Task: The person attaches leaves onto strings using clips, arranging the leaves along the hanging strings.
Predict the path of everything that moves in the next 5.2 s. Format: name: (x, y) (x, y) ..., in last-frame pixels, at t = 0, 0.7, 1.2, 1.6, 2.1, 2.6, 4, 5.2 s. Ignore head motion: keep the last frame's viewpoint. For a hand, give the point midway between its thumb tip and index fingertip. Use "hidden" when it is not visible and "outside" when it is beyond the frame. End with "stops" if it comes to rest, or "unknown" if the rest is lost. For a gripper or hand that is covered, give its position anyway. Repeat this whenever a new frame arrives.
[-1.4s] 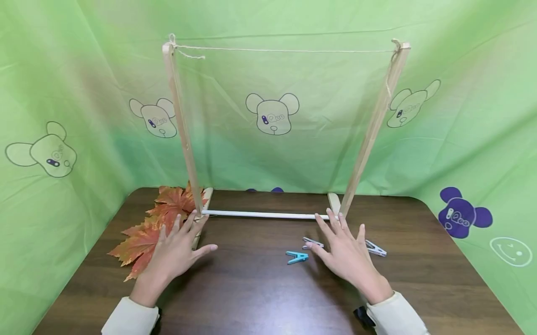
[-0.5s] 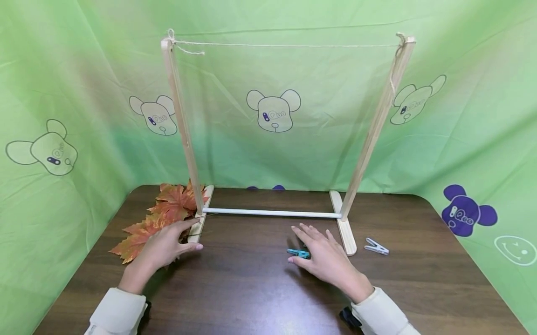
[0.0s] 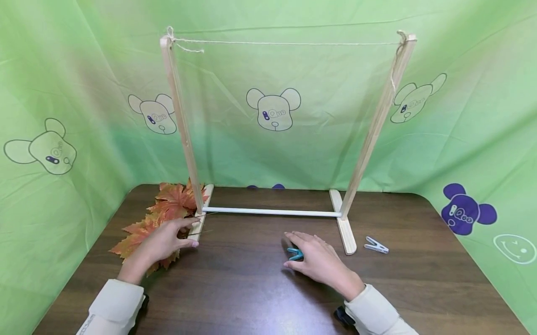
orange maple leaf: (141, 238) (141, 238) (142, 239) (143, 240) (141, 244) (143, 243) (156, 240) (179, 228)
turquoise clothespin: (295, 254) (294, 254) (294, 253) (294, 253) (293, 252) (294, 248) (294, 230) (287, 203)
left hand: (214, 231) (210, 230) (208, 231) (209, 234) (205, 234) (208, 231) (218, 223) (233, 191)
right hand: (300, 248) (300, 254) (306, 256) (305, 255) (303, 256) (304, 253) (301, 231) (294, 205)

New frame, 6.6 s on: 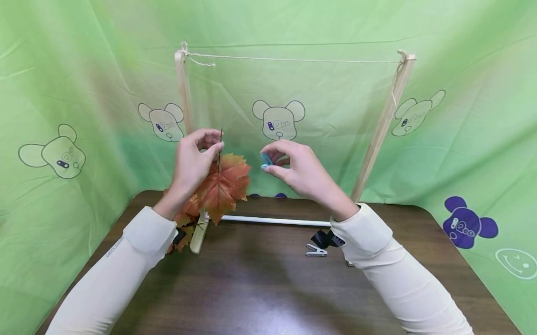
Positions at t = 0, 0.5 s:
orange maple leaf: (219, 184) (225, 167)
turquoise clothespin: (266, 160) (255, 140)
left hand: (237, 140) (237, 121)
right hand: (277, 163) (266, 144)

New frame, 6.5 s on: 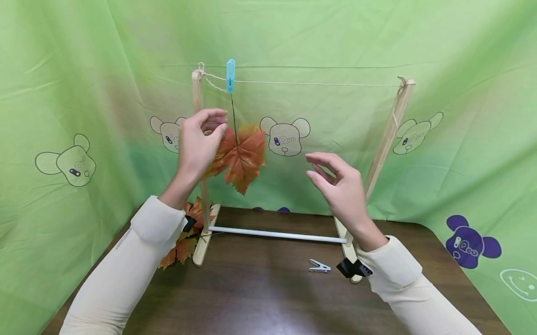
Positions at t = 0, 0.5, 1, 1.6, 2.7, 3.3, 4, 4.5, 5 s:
left hand: (241, 119) (229, 138) (209, 163) (205, 190) (208, 216) (209, 224) (212, 229) stops
right hand: (322, 164) (342, 193) (350, 209) (350, 219) (341, 232) (334, 243) (328, 256) (326, 261) (324, 262)

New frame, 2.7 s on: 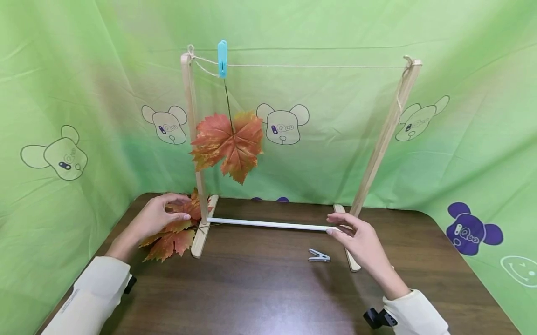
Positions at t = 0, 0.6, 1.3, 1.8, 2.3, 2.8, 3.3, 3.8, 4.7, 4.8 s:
left hand: (205, 208) (207, 217) (210, 222) (211, 223) (211, 223) (210, 224) (211, 223) (209, 221) (208, 217) (208, 216)
right hand: (341, 223) (334, 234) (327, 247) (326, 252) stops

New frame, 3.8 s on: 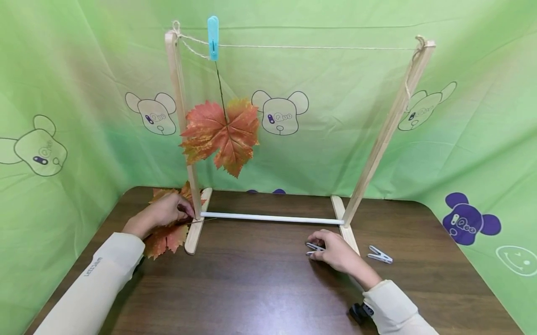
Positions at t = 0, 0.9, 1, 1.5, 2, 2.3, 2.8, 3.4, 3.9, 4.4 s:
orange maple leaf: (171, 198) (162, 204) (161, 205) (155, 215) (153, 231) (156, 239) (166, 246) (174, 235) (185, 230) (200, 230)
pale gray-blue clothespin: (315, 248) (316, 247) (316, 247) (319, 244) (317, 239) (318, 231) (319, 225) (321, 217) (320, 209) (319, 200)
left hand: (203, 216) (201, 212) (201, 212) (197, 214) (202, 222) (209, 224) (218, 226) (227, 218) (236, 208) (245, 202)
right hand: (322, 250) (323, 250) (323, 250) (326, 248) (327, 243) (329, 233) (331, 226) (332, 218) (332, 210) (331, 202)

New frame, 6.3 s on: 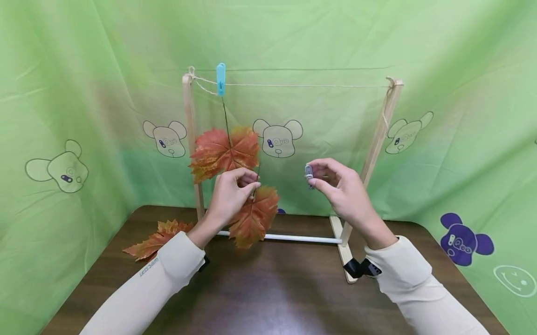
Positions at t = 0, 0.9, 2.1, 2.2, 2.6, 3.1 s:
orange maple leaf: (252, 215) (266, 193) (276, 175) (277, 174) (279, 170) (279, 167)
pale gray-blue clothespin: (309, 174) (301, 148) (294, 111) (293, 108) (290, 100) (284, 87)
left hand: (274, 182) (285, 158) (293, 139) (294, 137) (295, 132) (296, 130)
right hand: (321, 174) (313, 142) (306, 104) (306, 101) (302, 92) (298, 78)

